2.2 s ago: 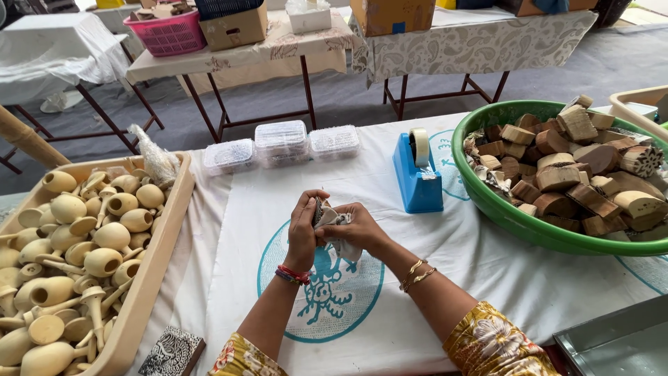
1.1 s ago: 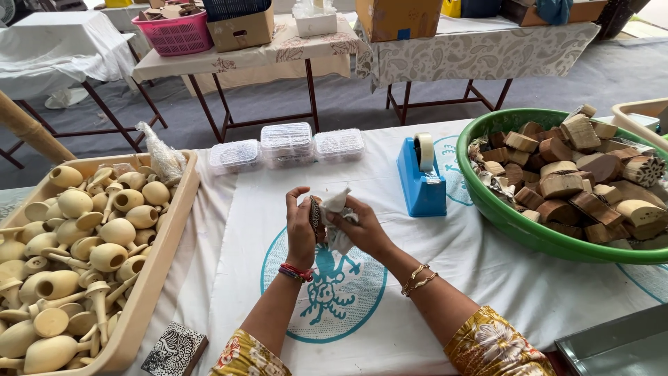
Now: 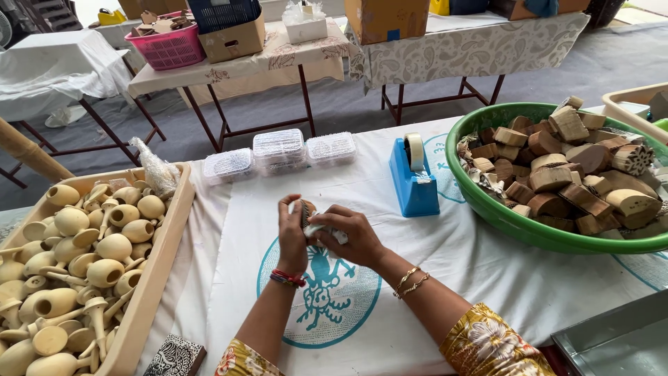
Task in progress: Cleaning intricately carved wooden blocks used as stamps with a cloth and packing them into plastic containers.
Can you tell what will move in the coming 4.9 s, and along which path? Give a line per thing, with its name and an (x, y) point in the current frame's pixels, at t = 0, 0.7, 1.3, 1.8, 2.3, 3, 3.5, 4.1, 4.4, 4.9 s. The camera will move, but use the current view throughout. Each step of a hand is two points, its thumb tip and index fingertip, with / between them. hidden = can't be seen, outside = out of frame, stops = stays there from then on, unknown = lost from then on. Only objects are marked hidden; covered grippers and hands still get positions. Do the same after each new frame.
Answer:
crumpled grey-white cloth: (327, 232) (335, 237) (337, 236) (340, 223) (361, 206) (354, 223) stops
oval carved wooden stamp: (311, 221) (314, 231) (316, 232) (322, 232) stops
dark leaf-shaped carved wooden stamp: (305, 213) (306, 214) (308, 215) (308, 216) (305, 213) (300, 228) stops
left hand: (294, 202)/(300, 195) (292, 201)/(300, 194) (293, 201)/(303, 193) (295, 207)/(302, 195) (299, 199)/(305, 195) (282, 211)/(279, 208) outside outside outside outside
right hand: (315, 236)/(309, 221) (324, 240)/(313, 229) (319, 237)/(317, 225) (334, 218)/(330, 209) (358, 199)/(351, 191) (355, 239)/(338, 215) (354, 232)/(344, 223) stops

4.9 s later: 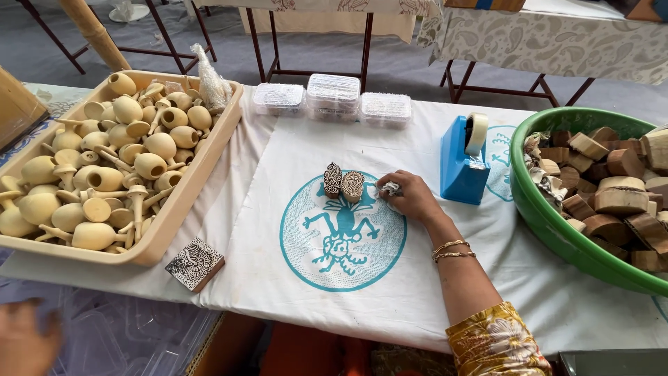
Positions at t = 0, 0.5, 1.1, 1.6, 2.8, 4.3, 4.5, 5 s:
crumpled grey-white cloth: (389, 190) (387, 190) (387, 191) (390, 191) (406, 183) (422, 161) (425, 164) (403, 164)
clear plastic container: hidden hidden hidden hidden (368, 191) (394, 196) (394, 197) (378, 194)
left hand: (55, 312)/(38, 306) (159, 317)/(119, 297) (186, 345)/(144, 308) (162, 342)/(145, 307) (359, 202)/(348, 176) (380, 231)/(401, 183) (379, 219)/(402, 181) (374, 227)/(365, 162)
right hand: (380, 198)/(376, 188) (378, 198)/(375, 189) (379, 199)/(375, 189) (381, 199)/(379, 189) (396, 191)/(393, 175) (417, 161)/(419, 149) (424, 156)/(424, 146) (404, 160)/(407, 146)

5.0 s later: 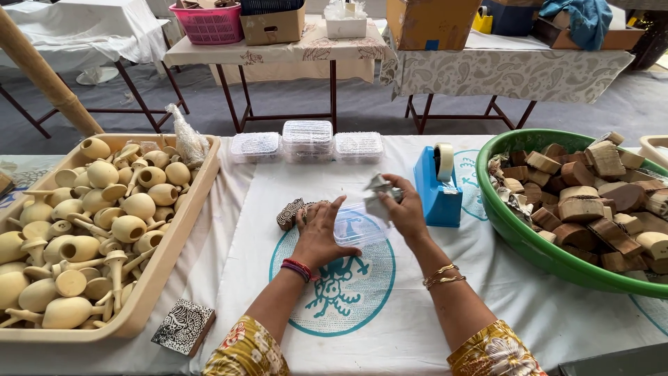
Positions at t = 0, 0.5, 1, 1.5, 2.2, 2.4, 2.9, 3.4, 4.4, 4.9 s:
crumpled grey-white cloth: (379, 194) (367, 206) (346, 221) (348, 219) (350, 216) (350, 216) (341, 233) (374, 200) (372, 206) (359, 210)
left hand: (360, 259)/(343, 197) (356, 255)/(339, 195) (355, 256)/(337, 193) (355, 254)/(335, 193) (357, 253)/(344, 193) (357, 255)/(342, 192) (354, 246)/(334, 188) (362, 253)/(356, 198) (356, 242)/(344, 190) (357, 244)/(348, 191)
right hand: (379, 191)/(380, 177) (367, 225)/(373, 218) (347, 231)/(340, 223) (347, 233)/(340, 211) (343, 223)/(347, 206) (347, 225)/(347, 208) (341, 242)/(332, 218) (375, 207)/(379, 191) (365, 211)/(368, 204) (353, 219)/(357, 201)

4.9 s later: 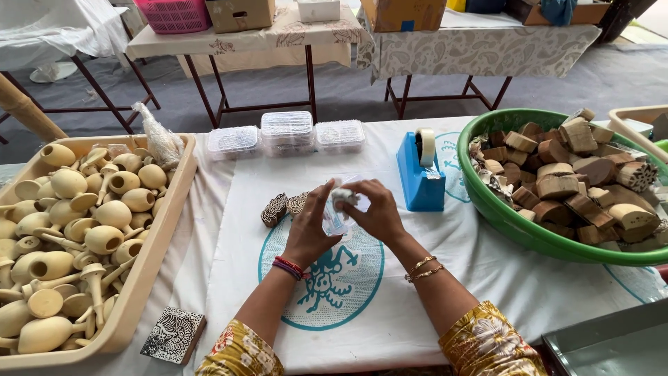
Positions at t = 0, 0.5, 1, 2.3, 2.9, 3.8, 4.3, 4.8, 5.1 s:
crumpled grey-white cloth: (343, 198) (368, 190) (337, 216) (361, 211) (374, 183) (360, 188) (363, 182) (360, 183) (348, 199)
clear plastic container: (338, 209) (343, 204) (342, 198) (341, 200) (352, 212) (338, 199) (337, 200) (342, 194) (342, 190)
left hand: (343, 233)/(331, 180) (344, 235)/(332, 179) (332, 229)/(316, 175) (345, 234)/(317, 171) (354, 240)/(345, 180) (349, 217)/(319, 176) (334, 217)/(318, 179) (352, 224)/(333, 184) (351, 223)/(327, 181)
right hand: (338, 208)/(341, 190) (358, 191)/(370, 192) (326, 222)/(338, 221) (353, 224)/(348, 208) (362, 183)/(367, 173) (354, 194)/(356, 182) (359, 188)/(359, 172) (354, 190)/(355, 174) (340, 204)/(340, 188)

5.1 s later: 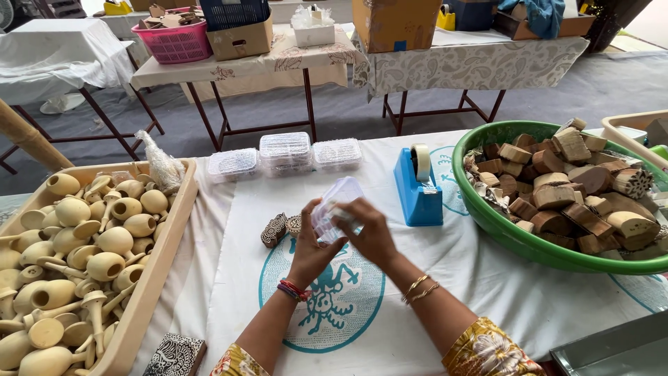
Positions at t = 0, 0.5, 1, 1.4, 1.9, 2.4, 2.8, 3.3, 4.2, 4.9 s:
crumpled grey-white cloth: (342, 216) (362, 200) (350, 205) (346, 209) (368, 192) (317, 231) (366, 196) (333, 218) (319, 232) (345, 211)
clear plastic container: (336, 208) (342, 213) (339, 212) (322, 199) (343, 212) (344, 205) (347, 218) (323, 199) (340, 203) (322, 200)
left hand: (347, 240)/(321, 200) (354, 248)/(328, 201) (350, 244)/(324, 199) (336, 230)/(304, 189) (354, 246)/(328, 199) (349, 240)/(327, 201) (358, 250)/(336, 202) (337, 230)/(300, 190) (345, 238)/(315, 193) (339, 231)/(302, 188)
right hand: (334, 222)/(334, 206) (361, 198)/(360, 185) (344, 211)/(342, 194) (339, 214)/(340, 200) (363, 195)/(364, 180) (322, 242)/(310, 227) (366, 197)/(363, 179) (333, 229)/(325, 209) (325, 241)/(309, 225) (342, 213)/(338, 197)

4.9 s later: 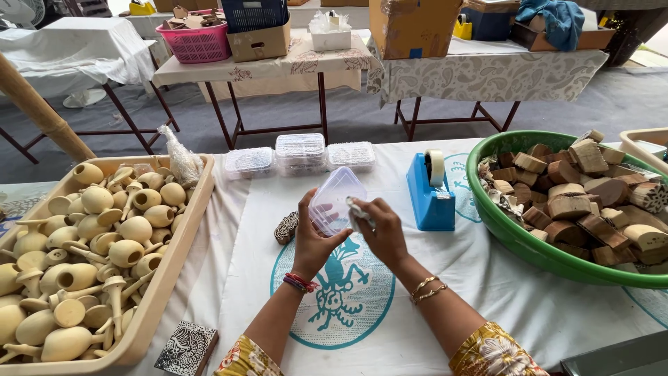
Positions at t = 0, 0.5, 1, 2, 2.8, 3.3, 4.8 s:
crumpled grey-white cloth: (359, 214) (366, 212) (342, 224) (379, 204) (359, 222) (373, 210) (337, 241)
clear plastic container: (337, 202) (349, 209) (360, 209) (350, 214) (362, 219) (340, 206) (348, 223)
left hand: (352, 233)/(318, 189) (333, 216)/(337, 200) (328, 215)/(339, 202) (327, 215)/(336, 200) (348, 227)/(347, 206) (328, 216)/(323, 199) (316, 211)/(334, 209)
right hand: (356, 216)/(353, 199) (360, 214)/(360, 196) (339, 232)/(336, 215) (374, 204)/(373, 190) (348, 227)/(349, 211) (366, 206)/(368, 197) (332, 247)/(329, 233)

